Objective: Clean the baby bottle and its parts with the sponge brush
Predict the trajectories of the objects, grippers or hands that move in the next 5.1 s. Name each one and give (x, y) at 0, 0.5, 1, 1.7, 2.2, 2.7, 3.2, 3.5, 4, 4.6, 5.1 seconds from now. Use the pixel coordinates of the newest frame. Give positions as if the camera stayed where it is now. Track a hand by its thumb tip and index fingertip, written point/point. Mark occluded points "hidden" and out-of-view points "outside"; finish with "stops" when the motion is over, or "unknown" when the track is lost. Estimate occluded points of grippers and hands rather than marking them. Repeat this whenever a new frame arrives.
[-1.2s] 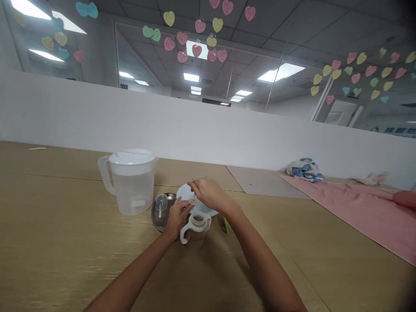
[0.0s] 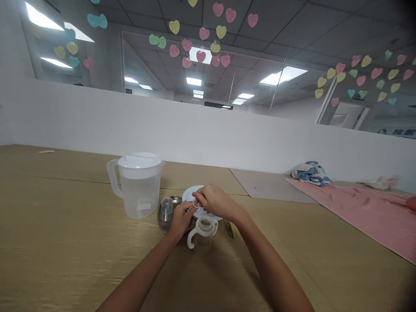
thin wire straw brush: hidden hidden hidden (203, 196) (215, 180) (211, 192) (207, 196) (204, 199) (198, 206) stops
clear straw with round top: (196, 204) (195, 204) (197, 204) (199, 205) (200, 205) (201, 204) (199, 203) (197, 203) (208, 205) (208, 203) (208, 200)
left hand: (198, 205)/(201, 212) (198, 205)/(201, 208) (199, 205)/(199, 213) (199, 208)/(201, 210) (200, 209)/(202, 213) (201, 209)/(203, 214) (200, 208)/(201, 210) (198, 207)/(200, 207) (176, 205)/(180, 200) (181, 214)/(183, 208) (180, 215)/(183, 207)
right hand: (196, 194)/(201, 209) (195, 201)/(200, 210) (194, 191)/(200, 200) (203, 182)/(206, 192) (223, 167)/(222, 172) (222, 190)/(226, 194) (207, 210)/(199, 205) (200, 206)/(196, 203) (206, 205)/(205, 207) (204, 198)/(200, 202) (203, 187)/(201, 193)

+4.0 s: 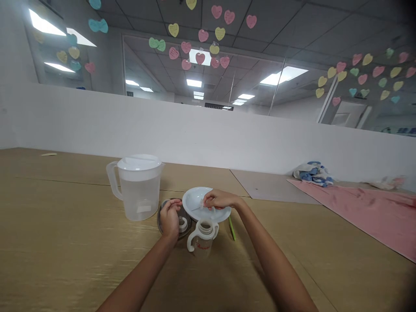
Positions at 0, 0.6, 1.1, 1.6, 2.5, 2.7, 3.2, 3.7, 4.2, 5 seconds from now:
clear straw with round top: (207, 207) (208, 205) (207, 202) (202, 202) (202, 218) (207, 225) stops
white collar ring with nipple: (183, 224) hidden hidden (182, 213) (180, 207) (190, 206) (188, 193) (192, 196) (190, 199) (193, 200)
left hand: (176, 207)/(179, 202) (180, 216)/(182, 210) (180, 217)/(182, 210) (175, 208)/(173, 202) (179, 204)/(181, 200) (184, 206)/(188, 202) (183, 203)/(180, 192) (188, 202)/(188, 191) (186, 203)/(189, 204) (187, 203)/(191, 203)
right hand: (206, 207)/(204, 209) (204, 200)/(200, 204) (202, 189)/(200, 195) (199, 193)/(197, 198) (211, 233)/(200, 215) (190, 205)/(189, 201) (192, 198)/(191, 191) (190, 205)/(189, 195) (188, 205)/(183, 197) (191, 207)/(189, 205)

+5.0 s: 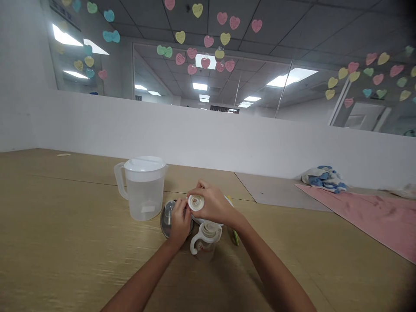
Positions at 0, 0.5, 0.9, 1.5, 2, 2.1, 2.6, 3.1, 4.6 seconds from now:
white collar ring with nipple: (196, 202) (194, 207) (218, 188) (214, 217) (212, 222) stops
left hand: (190, 205)/(194, 205) (191, 208)/(194, 203) (190, 210)/(193, 196) (209, 235)/(210, 206) (208, 237)/(208, 204) (208, 237)/(209, 207) (216, 241)/(211, 209) (217, 239)/(213, 210) (220, 243)/(211, 202)
right hand: (194, 209)/(191, 206) (194, 212)/(186, 208) (209, 194)/(211, 183) (212, 224)/(210, 217) (216, 232)/(210, 220) (217, 231)/(210, 219) (221, 220)/(207, 225) (220, 219)/(206, 223) (203, 227)/(205, 214)

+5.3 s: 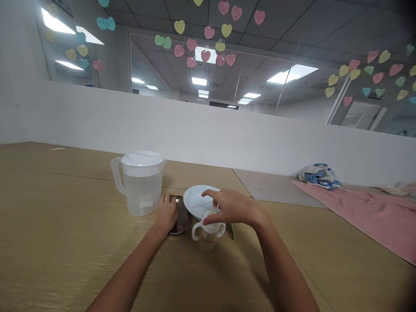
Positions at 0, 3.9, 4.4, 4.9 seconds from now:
clear dome bottle cap: (168, 204) (214, 211) stops

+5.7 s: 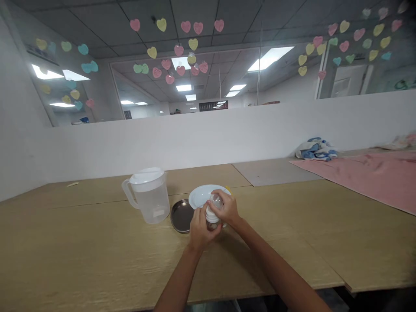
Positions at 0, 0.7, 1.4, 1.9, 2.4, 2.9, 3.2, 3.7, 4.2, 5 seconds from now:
white collar ring with nipple: (212, 213) (211, 211) (209, 209) (209, 212) (208, 210) (209, 209) (208, 214) (206, 209) (227, 189) (217, 196)
clear dome bottle cap: (216, 201) (223, 198) hidden hidden hidden hidden hidden hidden (208, 204) (208, 204)
left hand: (218, 221)/(208, 203) (218, 221)/(209, 204) (213, 223)/(205, 202) (215, 220)/(204, 200) (214, 221)/(198, 199) stops
right hand: (209, 201)/(211, 195) (216, 198)/(219, 193) (203, 216)/(208, 210) (211, 210)/(205, 202) (216, 206)/(213, 192) (218, 202)/(212, 198) (211, 210)/(206, 207) (205, 216)/(205, 199) (226, 194)/(230, 183) (217, 195)/(215, 194)

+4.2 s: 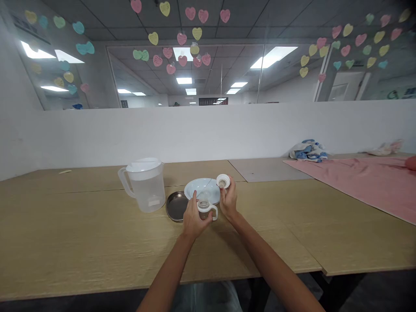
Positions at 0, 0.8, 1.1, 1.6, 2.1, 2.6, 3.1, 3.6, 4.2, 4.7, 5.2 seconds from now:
white collar ring with nipple: (223, 182) (212, 189) (210, 192) (215, 185) (219, 186) (223, 188) (222, 187) (218, 189) (217, 190) (223, 188) (219, 190)
right hand: (221, 186)/(226, 177) (212, 188)/(211, 186) (212, 187)/(212, 195) (218, 184)/(213, 186) unknown

